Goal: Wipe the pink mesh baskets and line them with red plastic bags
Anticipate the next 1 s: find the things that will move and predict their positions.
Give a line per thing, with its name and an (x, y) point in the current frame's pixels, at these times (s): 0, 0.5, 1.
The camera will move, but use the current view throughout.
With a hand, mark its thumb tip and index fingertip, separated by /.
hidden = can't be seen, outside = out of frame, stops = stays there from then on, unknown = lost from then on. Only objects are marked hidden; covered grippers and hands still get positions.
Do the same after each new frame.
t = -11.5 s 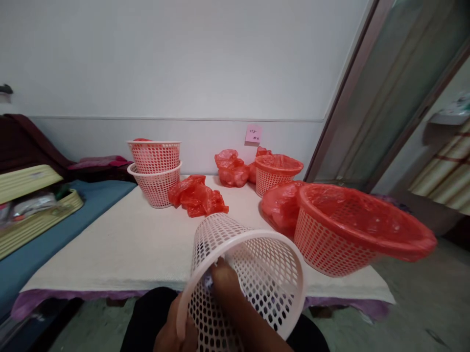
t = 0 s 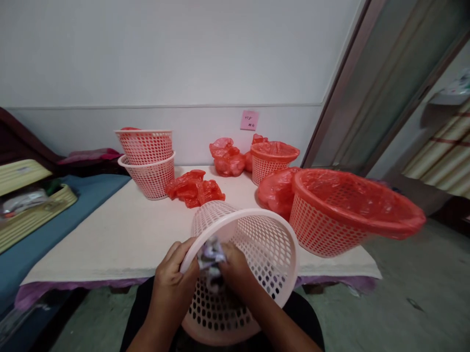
left hand: (197, 254)/(202, 240) (191, 270)/(198, 251) (191, 268)/(200, 250)

